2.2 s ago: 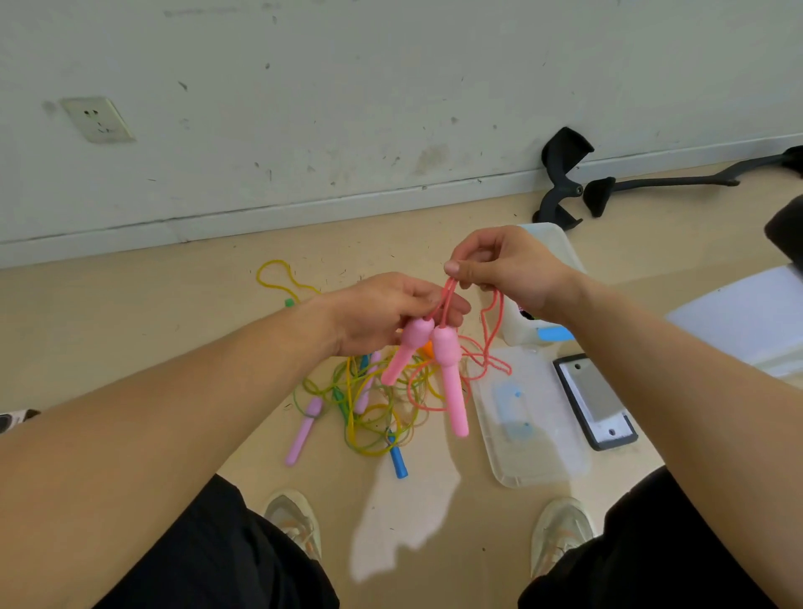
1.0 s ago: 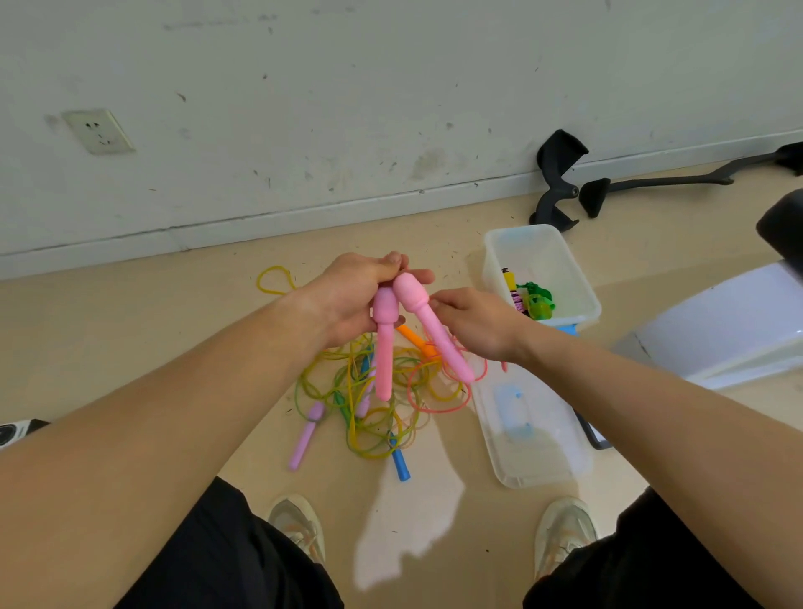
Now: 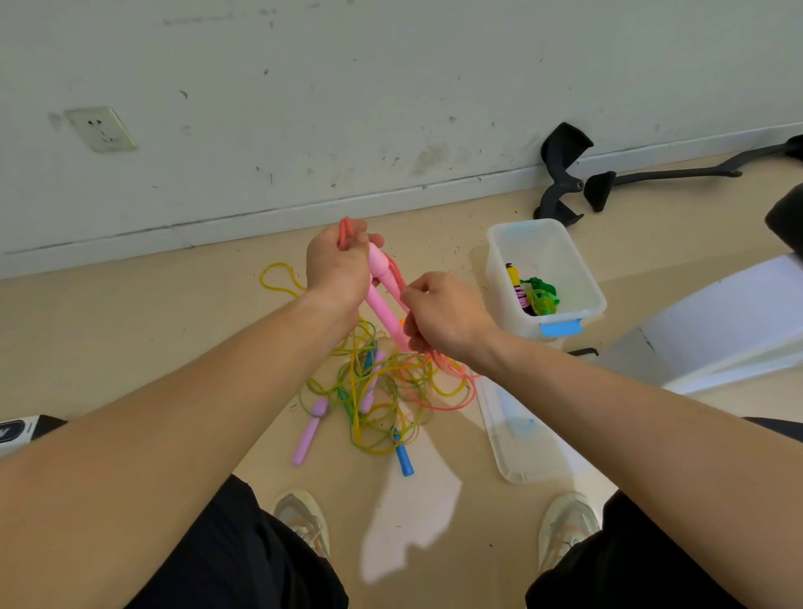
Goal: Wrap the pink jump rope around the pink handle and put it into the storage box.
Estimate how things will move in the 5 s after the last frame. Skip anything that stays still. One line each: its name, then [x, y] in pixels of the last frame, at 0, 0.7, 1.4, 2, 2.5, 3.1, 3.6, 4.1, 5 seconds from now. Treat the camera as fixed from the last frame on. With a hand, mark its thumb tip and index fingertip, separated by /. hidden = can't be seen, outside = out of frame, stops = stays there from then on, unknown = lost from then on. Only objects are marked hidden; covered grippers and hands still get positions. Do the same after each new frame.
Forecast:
pink jump rope: [389, 291] [391, 266] [388, 319] [400, 326] [401, 334] [403, 341] [412, 339] [407, 328] [418, 344]
left hand: [358, 236]/[368, 227] [365, 231]/[368, 209] [409, 264]/[430, 264] [427, 264]/[421, 278] [423, 304]/[425, 282] [419, 307]/[420, 300] [423, 299]/[421, 291] [413, 285]/[414, 281] [456, 329]/[423, 298]
right hand: [413, 296]/[407, 316] [366, 314]/[371, 322] [421, 307]/[429, 320] [430, 290]/[433, 290] [441, 287]/[437, 289] [432, 283]/[429, 287] [446, 291]/[443, 302] [445, 293]/[425, 300] [422, 305]/[429, 304]

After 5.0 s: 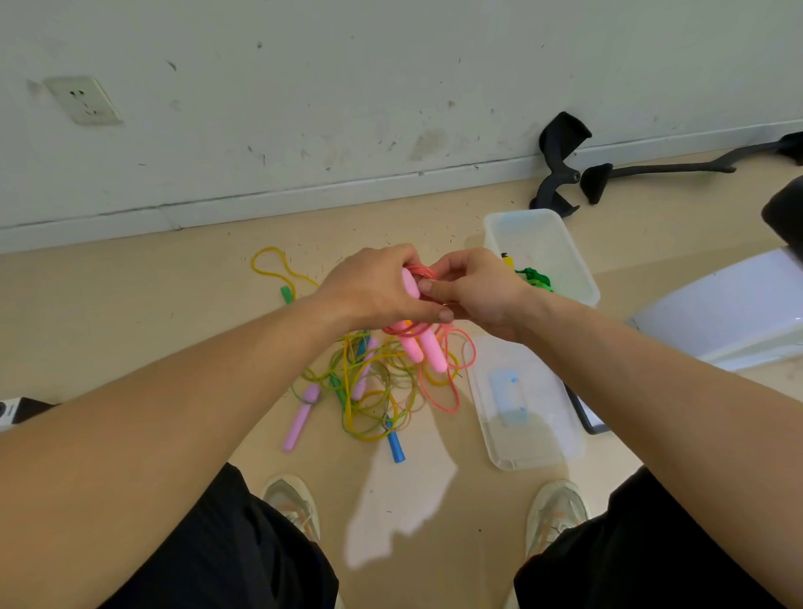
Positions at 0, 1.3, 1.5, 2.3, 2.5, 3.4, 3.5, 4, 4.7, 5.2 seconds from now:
pink jump rope: [414, 329] [377, 327] [379, 330] [374, 338] [373, 340] [381, 339] [383, 343] [359, 334] [371, 336] [374, 342]
left hand: [454, 315]/[420, 283] [402, 315]/[407, 293] [401, 315]/[404, 299] [398, 323]/[394, 301] [400, 321]/[387, 310] [414, 326]/[408, 312] [414, 329]/[406, 315] [389, 323]/[385, 309] [405, 320]/[396, 308] [410, 327]/[400, 316]
right hand: [419, 290]/[426, 289] [436, 307]/[423, 275] [442, 294]/[435, 279] [460, 233]/[453, 263] [467, 245]/[466, 238] [433, 305]/[426, 278] [428, 299]/[425, 277] [462, 284]/[462, 291] [402, 292]/[425, 315] [429, 307]/[438, 334]

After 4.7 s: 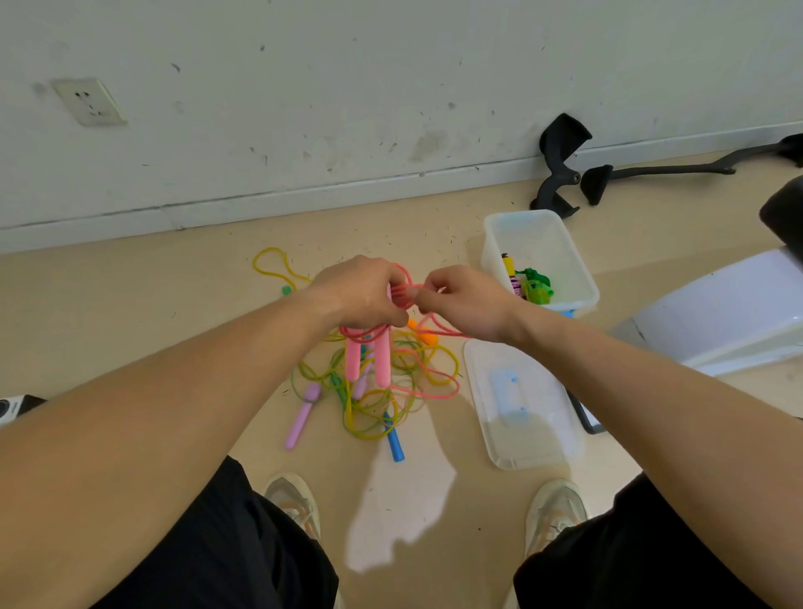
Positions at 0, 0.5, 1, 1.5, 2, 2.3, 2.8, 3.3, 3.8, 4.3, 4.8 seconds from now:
pink jump rope: [371, 334] [375, 340] [367, 331] [362, 336] [376, 347] [370, 332] [380, 332] [381, 325] [397, 336] [418, 340] [435, 325]
left hand: [405, 318]/[397, 307] [411, 326]/[400, 314] [398, 314]/[389, 303] [396, 321]/[383, 310] [416, 324]/[408, 311] [408, 311]/[395, 301] [418, 313]/[410, 292] [407, 310]/[404, 297] [433, 323]/[433, 300] [421, 324]/[439, 314] [437, 305]/[444, 272]
right hand: [403, 290]/[425, 313] [430, 305]/[438, 332] [467, 287]/[488, 315] [448, 276]/[475, 297] [406, 295]/[437, 331] [457, 282]/[478, 305] [429, 278]/[468, 293] [464, 309]/[487, 332] [433, 307]/[425, 281] [451, 339]/[446, 328] [425, 336]/[442, 330]

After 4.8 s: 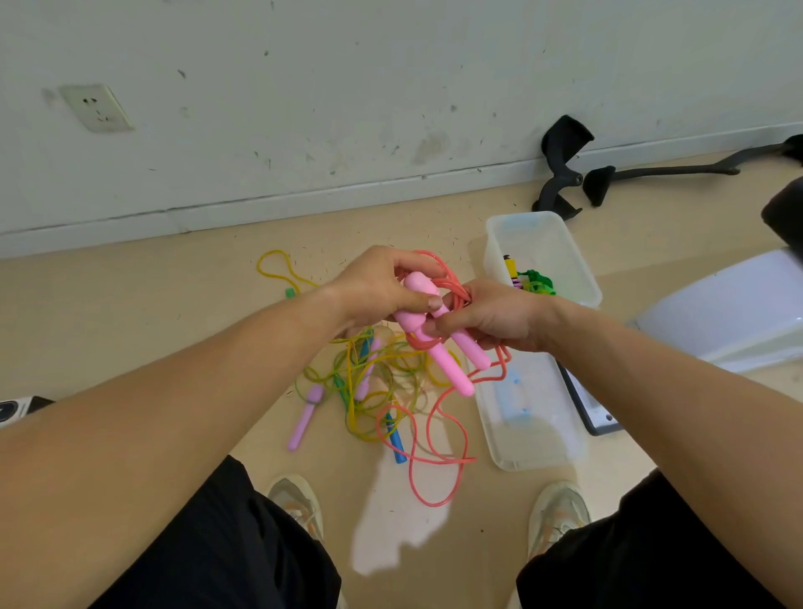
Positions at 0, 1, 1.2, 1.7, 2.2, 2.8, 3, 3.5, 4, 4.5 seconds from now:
pink jump rope: [437, 326] [427, 331] [417, 326] [421, 329] [419, 323] [429, 314] [411, 317] [421, 317] [396, 301] [422, 323]
left hand: [438, 307]/[445, 273] [427, 306]/[415, 299] [412, 305]/[400, 300] [410, 305]/[402, 306] [411, 299]/[405, 290] [414, 300]/[414, 283] [402, 298]/[393, 284] [415, 304]/[416, 284] [389, 281]/[377, 279] [412, 311]/[416, 295]
right hand: [427, 337]/[443, 331] [428, 335]/[449, 333] [439, 277]/[455, 307] [424, 326]/[444, 299] [418, 317]/[465, 311] [470, 258]/[486, 278] [450, 263]/[458, 279] [471, 241]/[473, 258] [405, 274]/[425, 301] [475, 234]/[473, 245]

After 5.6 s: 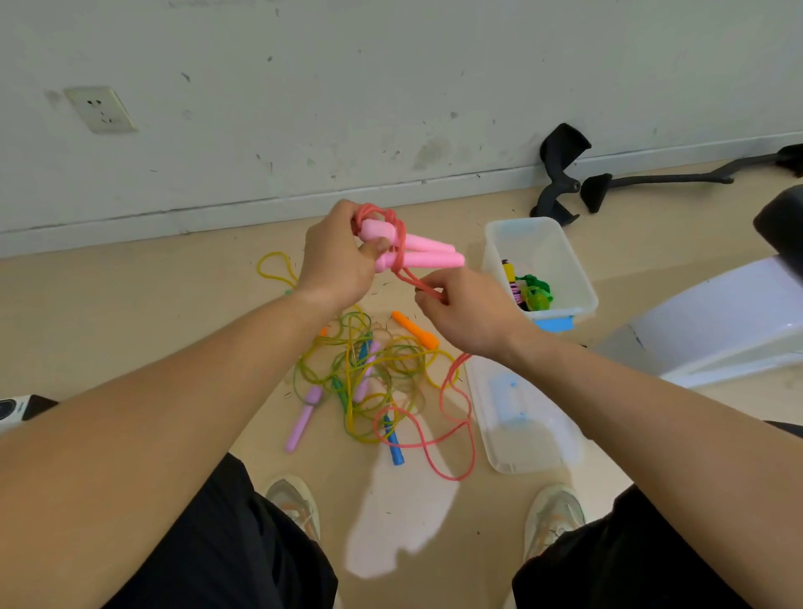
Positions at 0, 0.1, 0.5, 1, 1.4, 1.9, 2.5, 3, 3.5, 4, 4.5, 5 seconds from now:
pink jump rope: [401, 250] [401, 252] [433, 289] [437, 259] [415, 241] [426, 295] [442, 264] [412, 263] [438, 285] [448, 266] [409, 250] [431, 291]
left hand: [385, 240]/[375, 221] [385, 243]/[379, 219] [412, 278]/[421, 251] [410, 248]/[418, 224] [390, 231]/[378, 214] [405, 279]/[417, 258] [416, 254]/[417, 234] [393, 251]/[388, 228] [415, 266]/[426, 242] [414, 254]/[426, 230] [384, 234]/[374, 218] [411, 273]/[416, 252]
right hand: [421, 289]/[430, 310] [422, 281]/[440, 306] [443, 273]/[459, 273] [456, 262]/[461, 291] [420, 283]/[425, 310] [436, 282]/[451, 280] [470, 285]/[469, 314] [428, 281]/[449, 297] [454, 276]/[467, 290] [467, 271]/[475, 290] [416, 294]/[433, 304] [440, 283]/[460, 271]

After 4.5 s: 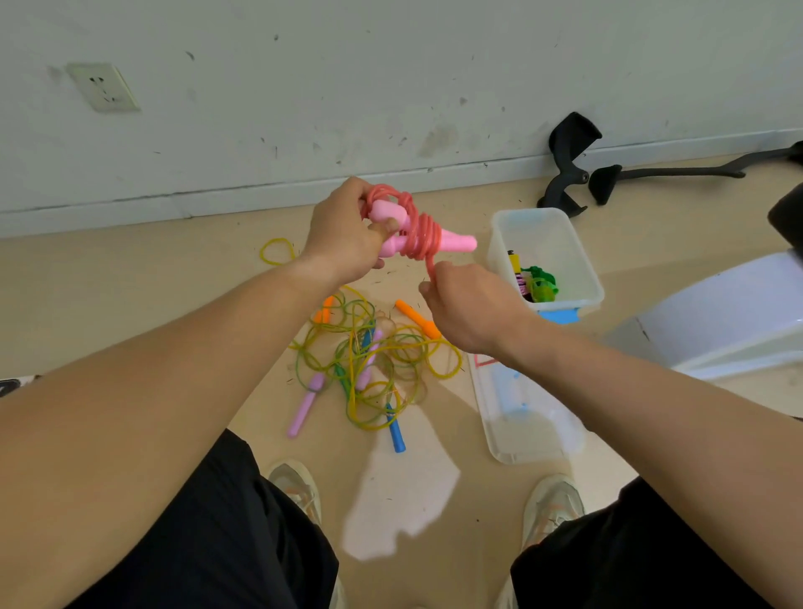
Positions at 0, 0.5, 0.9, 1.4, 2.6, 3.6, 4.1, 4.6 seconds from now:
pink jump rope: [418, 235] [439, 277] [448, 269] [453, 239] [445, 294] [438, 240] [435, 240] [432, 271]
left hand: [393, 219]/[382, 202] [419, 258]/[424, 237] [422, 249]/[433, 228] [416, 226]/[423, 208] [426, 271]/[430, 253] [402, 229]/[403, 223] [398, 225]/[394, 220] [407, 252]/[413, 233]
right hand: [424, 280]/[441, 291] [449, 269]/[469, 258] [479, 262]/[478, 262] [483, 258]/[487, 293] [442, 280]/[483, 274] [465, 256]/[457, 292] [476, 260]/[468, 270] [475, 319]/[481, 334]

